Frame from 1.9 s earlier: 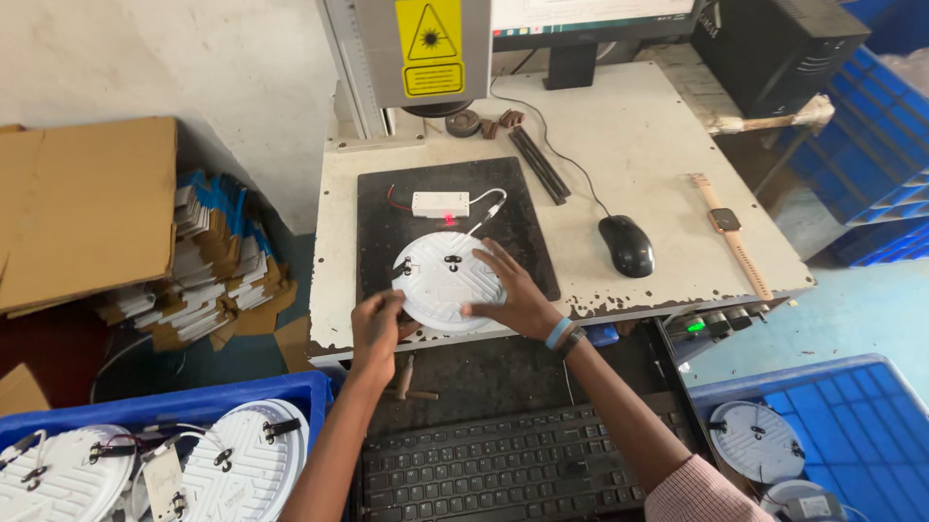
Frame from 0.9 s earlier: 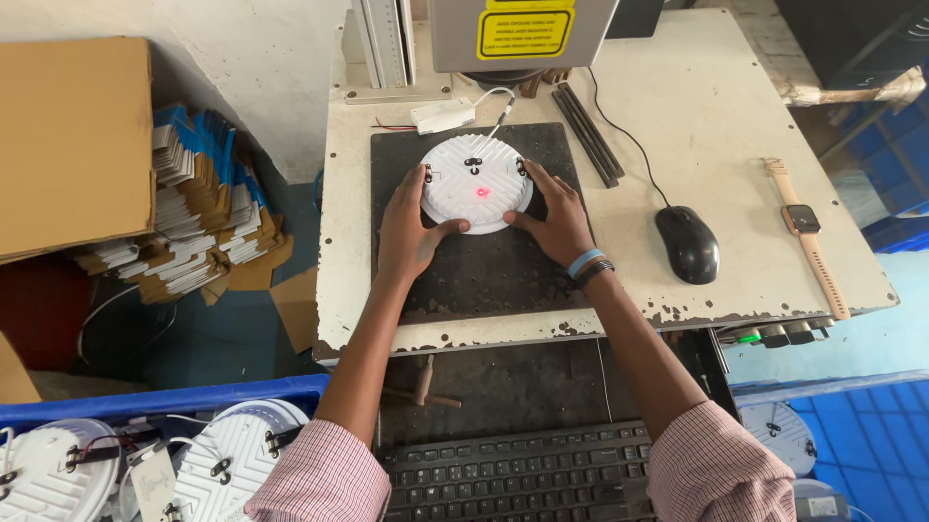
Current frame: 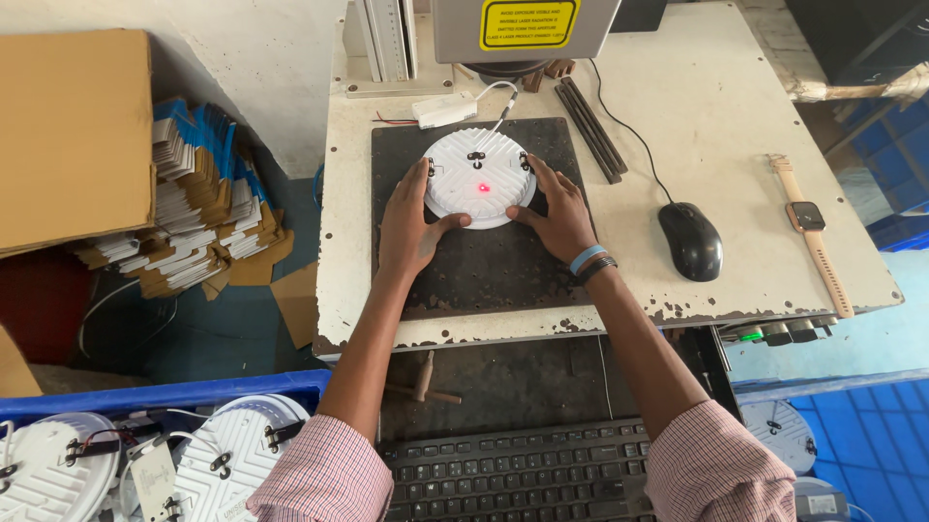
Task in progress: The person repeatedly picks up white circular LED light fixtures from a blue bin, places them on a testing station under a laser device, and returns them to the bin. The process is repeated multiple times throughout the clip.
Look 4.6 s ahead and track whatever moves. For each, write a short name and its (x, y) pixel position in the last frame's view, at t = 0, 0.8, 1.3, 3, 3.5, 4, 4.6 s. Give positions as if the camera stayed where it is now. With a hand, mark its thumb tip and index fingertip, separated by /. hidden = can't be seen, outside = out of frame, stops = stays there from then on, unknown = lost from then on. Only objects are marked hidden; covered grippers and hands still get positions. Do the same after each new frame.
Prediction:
left hand: (474, 223)/(421, 161) (475, 222)/(420, 160) (475, 218)/(418, 155) (384, 274)/(372, 309) (387, 266)/(372, 267) (364, 282)/(362, 283) (343, 309)/(321, 292)
right hand: (506, 213)/(532, 156) (506, 213)/(533, 155) (547, 239)/(564, 183) (605, 239)/(597, 236) unknown

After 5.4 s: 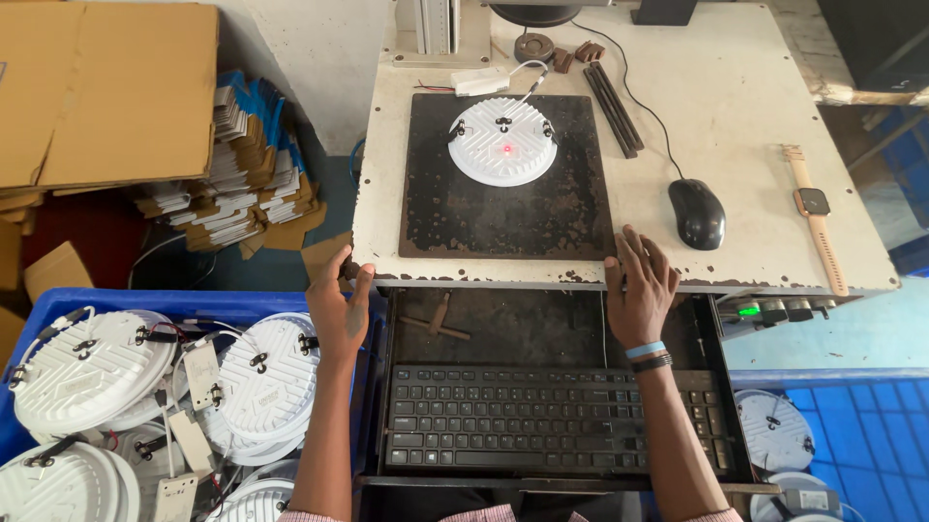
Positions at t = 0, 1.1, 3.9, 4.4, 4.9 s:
white round LED fixture with driver: hidden hidden (667, 433) (667, 439) outside
left hand: (372, 265)/(349, 250) (531, 201)/(514, 151) unknown
right hand: (608, 260)/(619, 235) (612, 261)/(621, 236) (674, 424)/(700, 447) (675, 442)/(705, 452) outside

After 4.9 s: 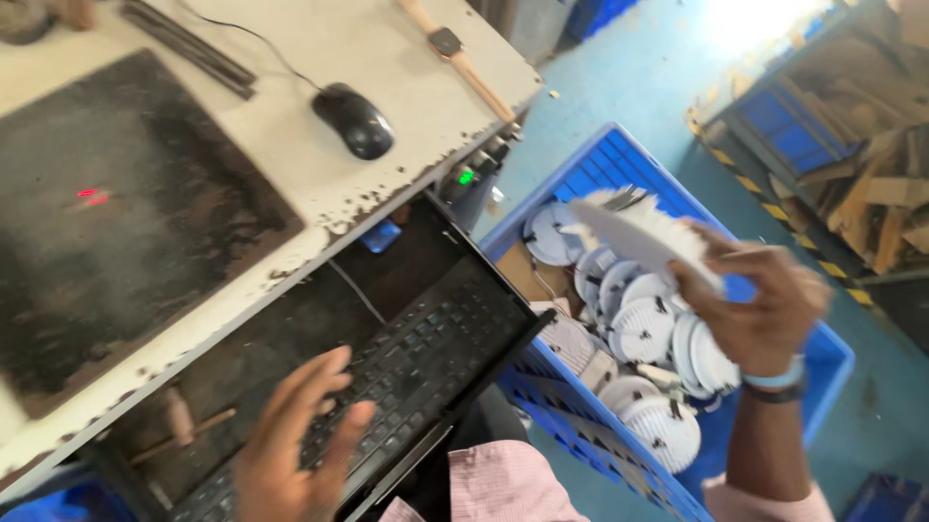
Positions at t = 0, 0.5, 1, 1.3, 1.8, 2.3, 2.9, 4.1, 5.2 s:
white round LED fixture with driver: (646, 244) (70, 97) (175, 245) (119, 204) (99, 169) (93, 174) (91, 173) (55, 182) (55, 182)
left hand: (355, 418)/(330, 369) (273, 461)/(234, 419) (215, 295)/(108, 264) (201, 244)/(68, 208) (160, 219)/(42, 188) (155, 220)/(37, 189) (156, 219)/(37, 187) outside (64, 375)/outside
right hand: (674, 265)/(708, 261) (351, 110)/(340, 101) (255, 270)/(247, 269) (216, 226)/(189, 158) (209, 203)/(185, 104) (202, 193)/(172, 105) (203, 192)/(173, 104) (453, 383)/(445, 358) (386, 243)/(367, 194)

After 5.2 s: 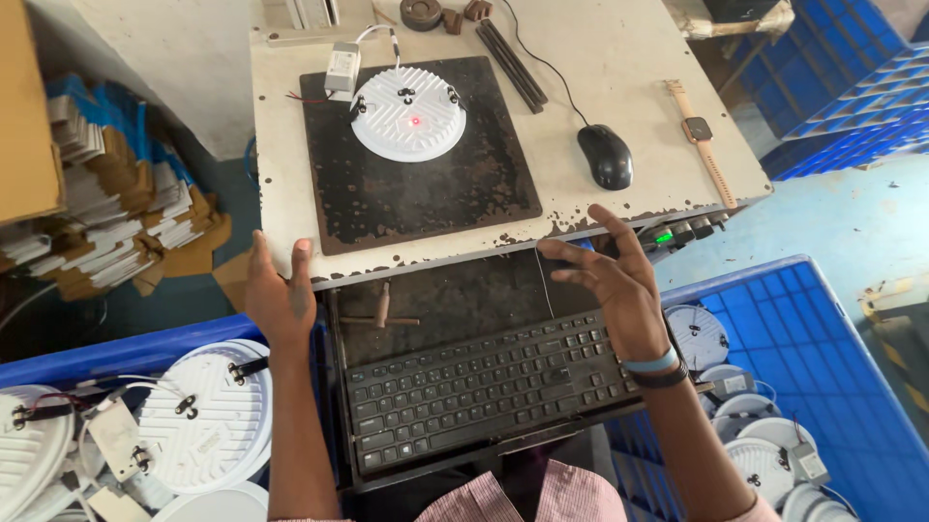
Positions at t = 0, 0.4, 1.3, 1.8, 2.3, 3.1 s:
left hand: (307, 243)/(258, 236) (360, 253)/(367, 253) (428, 327)/(487, 296) (470, 343)/(467, 272) (355, 291)/(325, 262) (329, 284)/(292, 260)
right hand: (591, 255)/(587, 214) (571, 275)/(540, 242) (449, 390)/(435, 303) (468, 418)/(466, 257) (523, 232)/(536, 203) (542, 192)/(550, 184)

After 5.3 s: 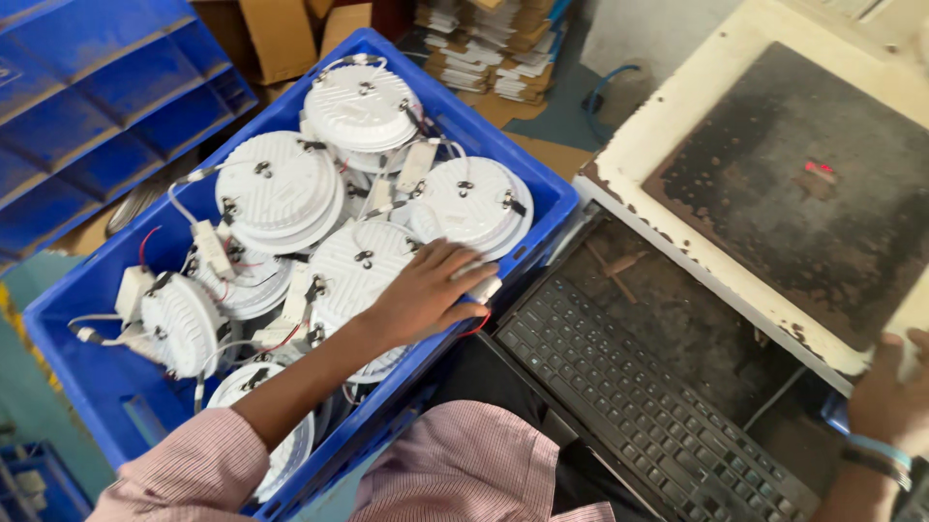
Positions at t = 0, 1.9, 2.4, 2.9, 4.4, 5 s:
left hand: (486, 316)/(490, 267) (488, 309)/(503, 274) (508, 332)/(524, 296) (533, 320)/(546, 274) (753, 205)/(761, 110) (752, 205)/(762, 108)

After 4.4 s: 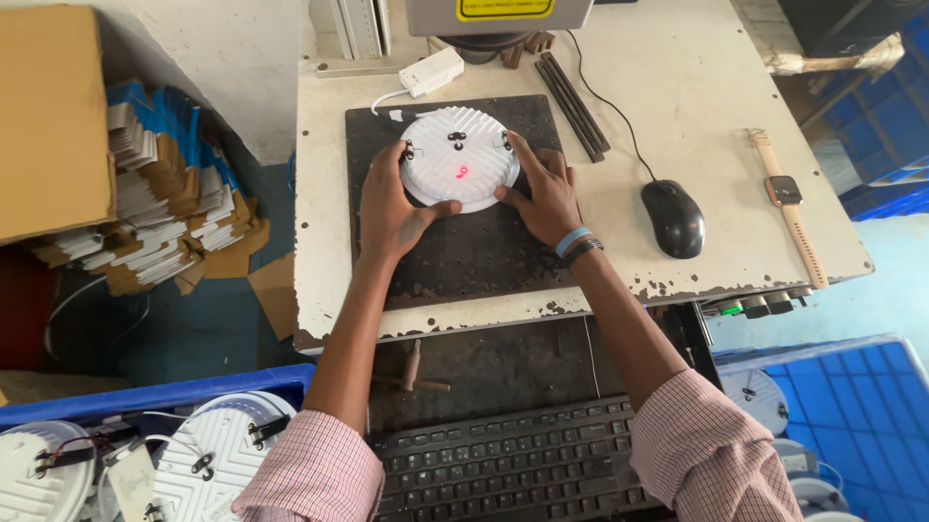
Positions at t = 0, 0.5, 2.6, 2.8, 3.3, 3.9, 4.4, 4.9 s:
right hand: (496, 194)/(513, 133) (494, 196)/(513, 135) (575, 476)/(597, 429) (593, 398)/(610, 357) (540, 217)/(549, 194) (539, 222)/(549, 197) stops

